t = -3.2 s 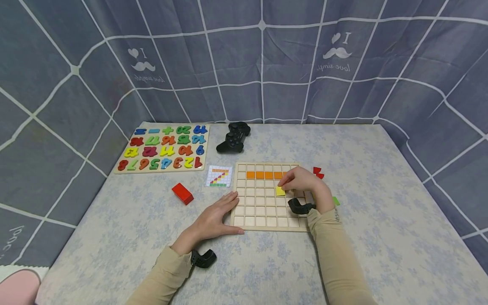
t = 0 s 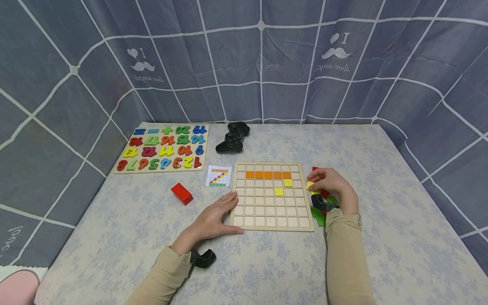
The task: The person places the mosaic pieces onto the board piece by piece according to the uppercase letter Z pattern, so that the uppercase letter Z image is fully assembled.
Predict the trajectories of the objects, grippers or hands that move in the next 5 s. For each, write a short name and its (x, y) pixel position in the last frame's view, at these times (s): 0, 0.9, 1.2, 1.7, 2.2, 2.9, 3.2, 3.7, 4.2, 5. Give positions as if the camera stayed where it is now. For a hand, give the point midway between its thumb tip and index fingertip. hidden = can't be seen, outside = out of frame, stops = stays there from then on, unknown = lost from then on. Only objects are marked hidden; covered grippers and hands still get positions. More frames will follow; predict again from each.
yellow square tile: (310, 186) (272, 194) (269, 201) stops
right hand: (306, 185) (272, 192) (268, 198) (270, 197) (273, 186) (298, 176) (307, 184) (312, 194) stops

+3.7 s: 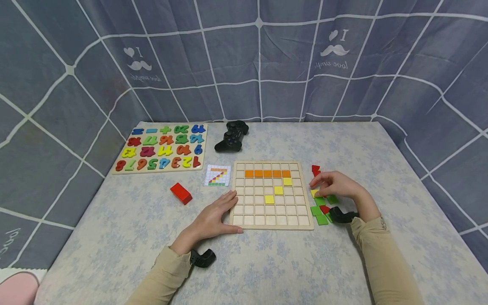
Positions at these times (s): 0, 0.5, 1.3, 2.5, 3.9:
yellow square tile: (315, 193) (315, 193) (316, 192) (267, 205) (260, 209)
right hand: (312, 192) (313, 194) (313, 194) (265, 203) (294, 171)

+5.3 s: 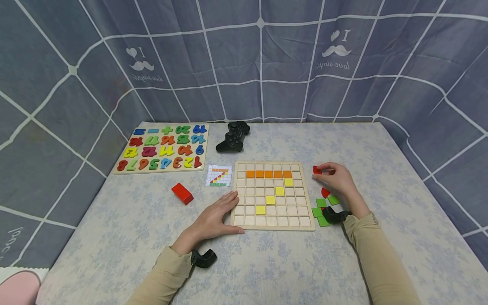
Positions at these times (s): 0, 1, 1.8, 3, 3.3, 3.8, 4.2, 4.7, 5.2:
red quarter-circle tile: (319, 173) (318, 174) (308, 171) (280, 183) stops
right hand: (314, 172) (315, 176) (305, 171) (277, 181) (280, 177) (302, 156) (312, 155) (313, 161) (313, 164)

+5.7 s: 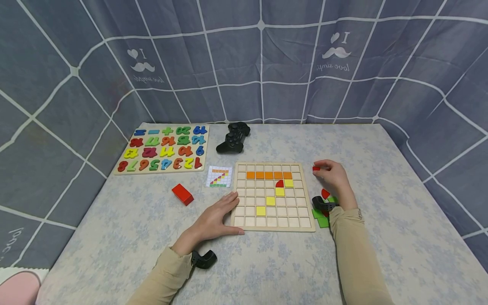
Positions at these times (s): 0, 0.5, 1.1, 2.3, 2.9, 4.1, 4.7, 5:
red quarter-circle tile: (316, 169) (318, 168) (293, 166) (271, 192) stops
right hand: (312, 168) (312, 170) (287, 167) (274, 181) (305, 171) (322, 188) stops

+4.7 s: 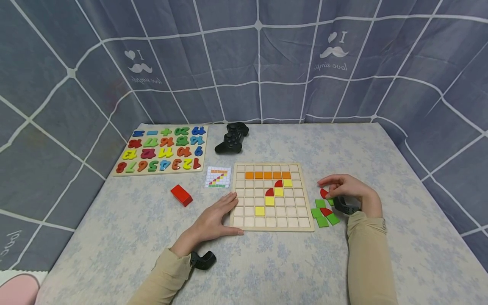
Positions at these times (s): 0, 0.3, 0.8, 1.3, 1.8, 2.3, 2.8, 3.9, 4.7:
red quarter-circle tile: (323, 193) (323, 193) (323, 191) (312, 184) (269, 191) (260, 202) stops
right hand: (321, 190) (320, 191) (319, 191) (312, 186) (270, 188) (257, 199) (275, 176) (317, 200) (321, 209)

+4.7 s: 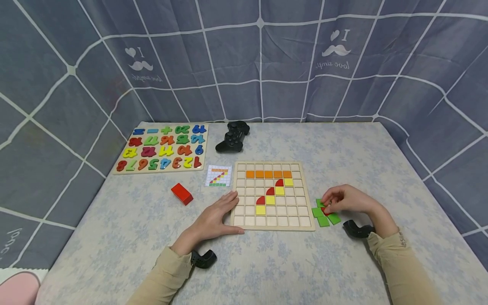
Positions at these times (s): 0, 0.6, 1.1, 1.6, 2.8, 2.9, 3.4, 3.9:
red quarter-circle tile: (326, 210) (325, 209) (325, 206) (326, 206) (251, 209) stops
right hand: (322, 208) (323, 211) (324, 209) (323, 209) (250, 206) (248, 207) (259, 201) (290, 193)

